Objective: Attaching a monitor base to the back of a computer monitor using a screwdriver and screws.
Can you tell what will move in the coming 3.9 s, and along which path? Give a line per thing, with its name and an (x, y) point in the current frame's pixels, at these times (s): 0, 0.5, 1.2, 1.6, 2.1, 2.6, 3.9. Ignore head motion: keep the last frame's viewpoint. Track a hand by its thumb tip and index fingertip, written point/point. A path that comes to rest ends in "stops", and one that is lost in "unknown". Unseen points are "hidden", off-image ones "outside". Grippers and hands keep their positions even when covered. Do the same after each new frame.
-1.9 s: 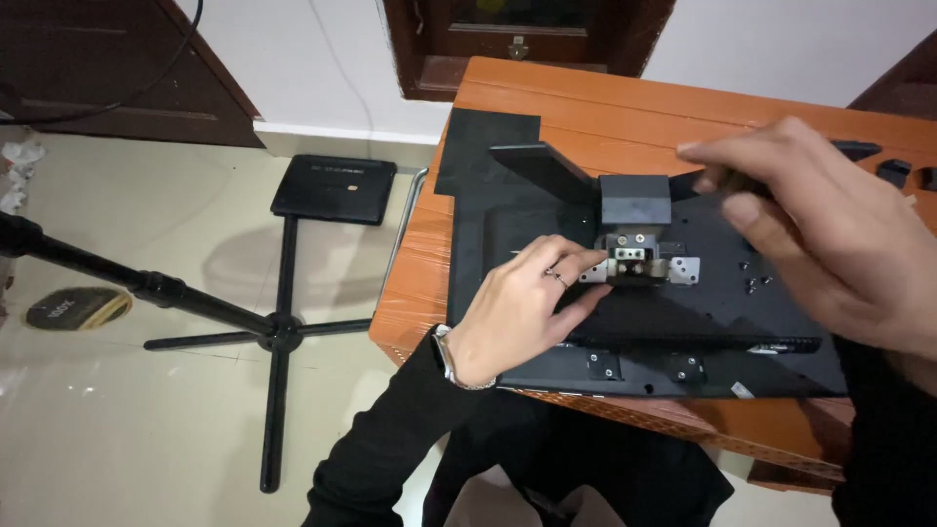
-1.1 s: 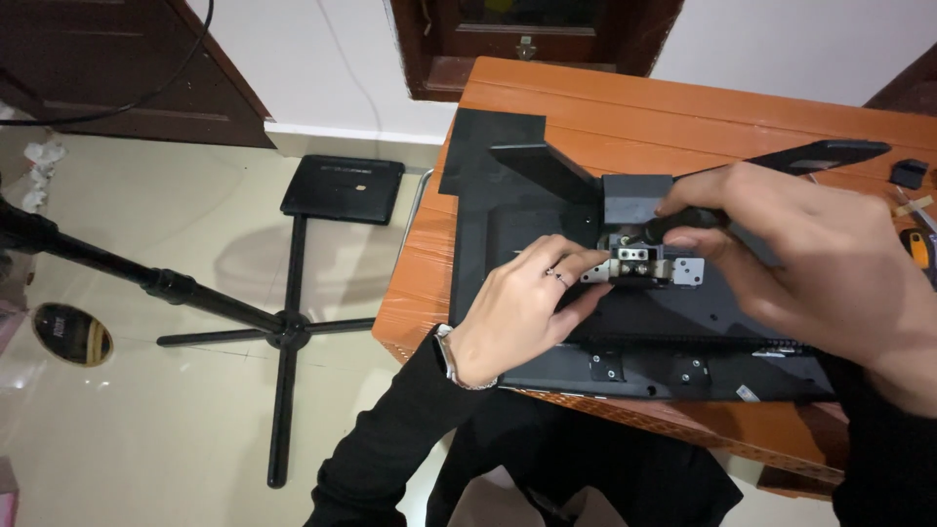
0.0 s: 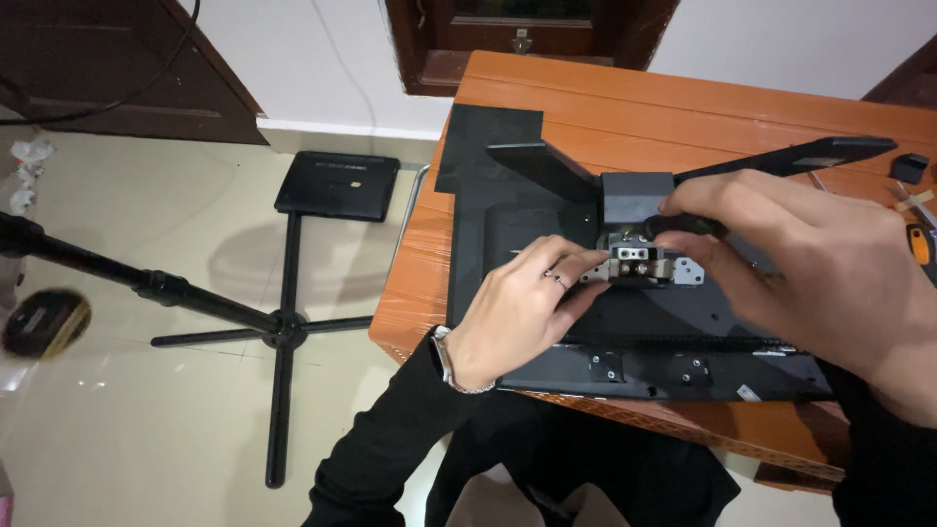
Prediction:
black-handled screwdriver: (679, 227) (680, 230) (677, 231) (690, 232) (704, 240) (667, 229) (673, 238)
right hand: (667, 249)/(674, 203) (665, 248)/(676, 207) (666, 253)/(685, 212) (715, 253)/(688, 193) (697, 279)/(735, 218) (662, 240)/(670, 212) (651, 264)/(722, 230)

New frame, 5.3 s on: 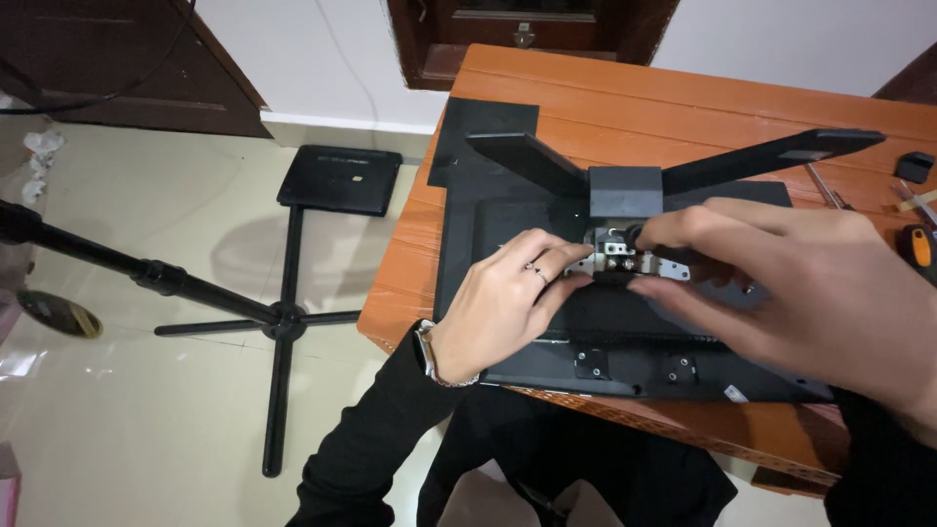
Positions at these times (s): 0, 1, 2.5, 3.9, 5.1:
black-handled screwdriver: (659, 249) (658, 241) (672, 208) (656, 225) (721, 195)
right hand: (650, 291)/(655, 250) (628, 273)/(702, 237) (663, 215)/(658, 192) (629, 252)/(665, 214) (717, 205)/(713, 170)

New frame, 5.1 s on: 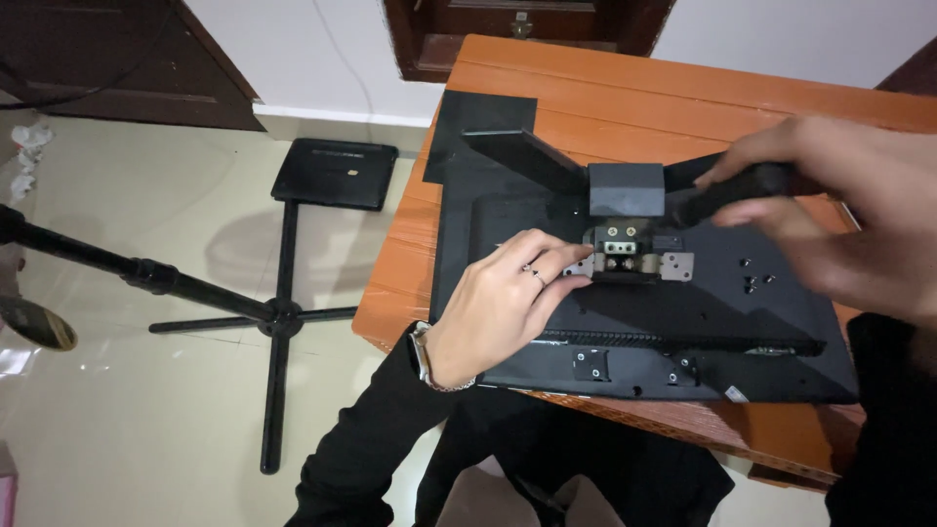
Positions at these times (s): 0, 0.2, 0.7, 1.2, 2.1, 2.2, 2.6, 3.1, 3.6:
black-handled screwdriver: (725, 193) (710, 192) (706, 193) (699, 213) (684, 200) (686, 199) (686, 200) (675, 218) (645, 227)
right hand: (720, 204)/(716, 167) (700, 204)/(703, 170) (696, 208)/(698, 171) (691, 247)/(693, 194) (690, 195)/(687, 181) (688, 206)/(684, 179) (718, 188)/(687, 180) (758, 203)/(665, 204) (730, 219)/(660, 229)

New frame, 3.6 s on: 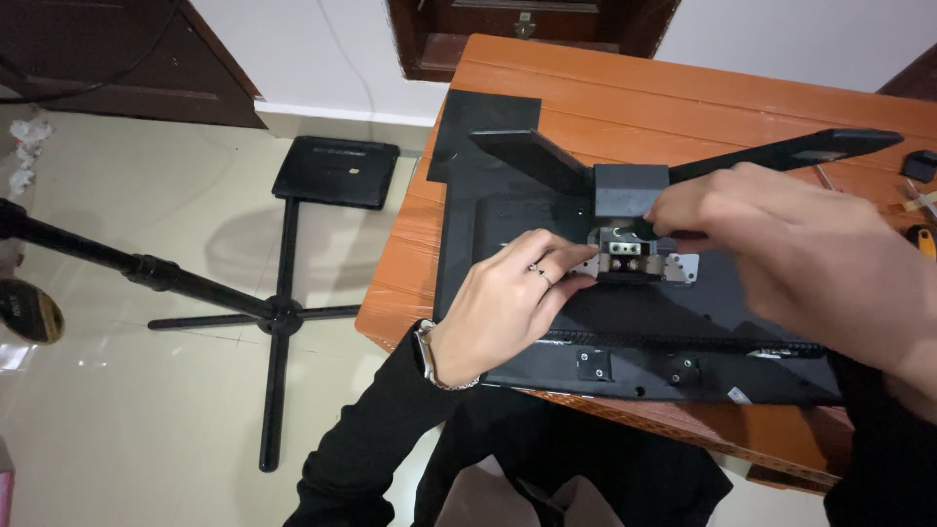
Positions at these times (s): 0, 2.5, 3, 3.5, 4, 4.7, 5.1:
black-handled screwdriver: (651, 227) outside outside (930, 290) (672, 249) stops
small metal screw: hidden outside hidden hidden hidden (628, 251) (628, 250)
right hand: (736, 220)/(667, 229) outside unknown

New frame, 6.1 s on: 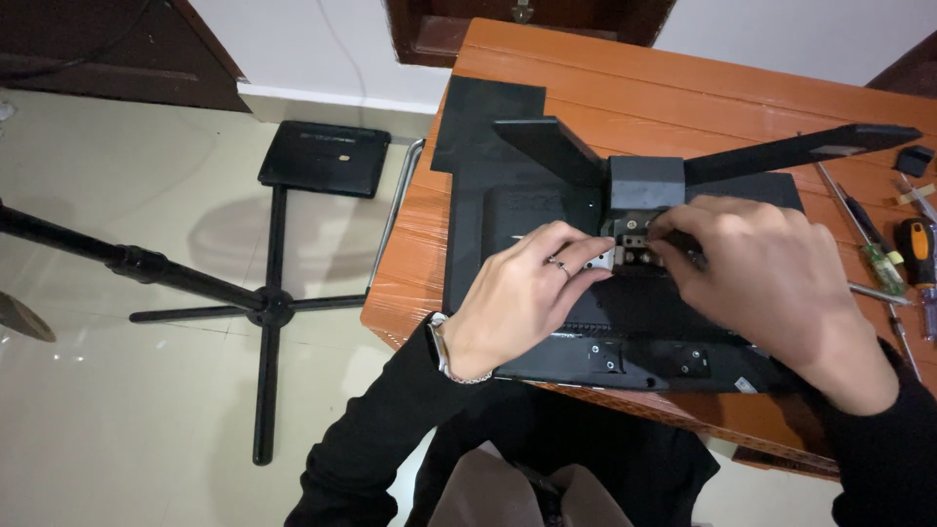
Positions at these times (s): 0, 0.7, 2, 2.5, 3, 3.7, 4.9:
black-handled screwdriver: (682, 243) (690, 238) (699, 230) (744, 180) (735, 200) (729, 202) (724, 228)
left hand: (603, 272)/(608, 242) (603, 271)/(608, 241) (590, 271)/(654, 245) (594, 271)/(656, 237) stops
right hand: (662, 245)/(667, 235) (664, 243)/(663, 230) (663, 238)/(661, 234) (734, 194)/(701, 158) (755, 194)/(741, 165) (734, 199)/(726, 170) (698, 247)/(694, 193)

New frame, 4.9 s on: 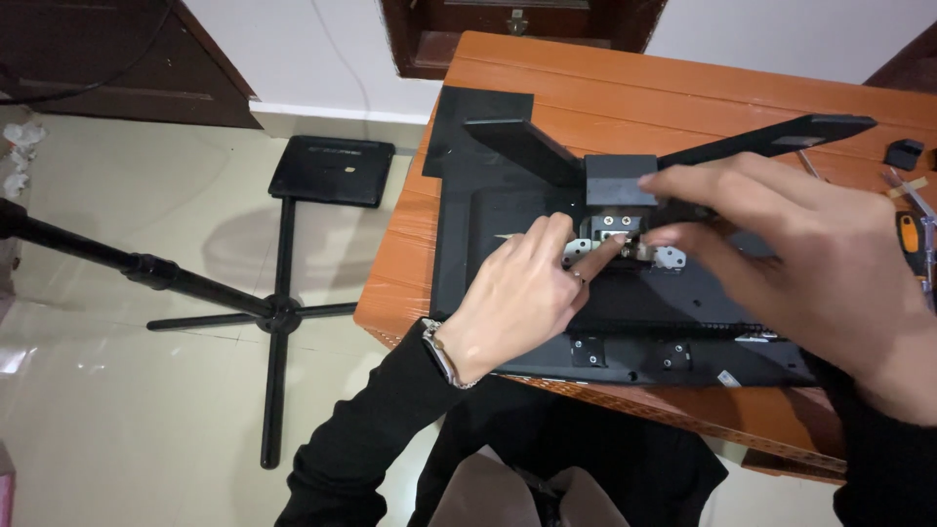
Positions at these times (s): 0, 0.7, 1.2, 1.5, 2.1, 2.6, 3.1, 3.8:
black-handled screwdriver: (679, 217) (676, 221) (670, 225) (672, 221) (655, 229) (679, 236) (658, 230) (648, 225)
left hand: (572, 267)/(626, 227) (583, 268)/(606, 213) (590, 266)/(581, 230) stops
right hand: (656, 236)/(651, 185) (657, 240)/(669, 195) (664, 243)/(696, 212) (655, 250)/(694, 188) (687, 243)/(671, 212) (631, 248)/(755, 267) (636, 266)/(695, 231) (680, 260)/(659, 222)

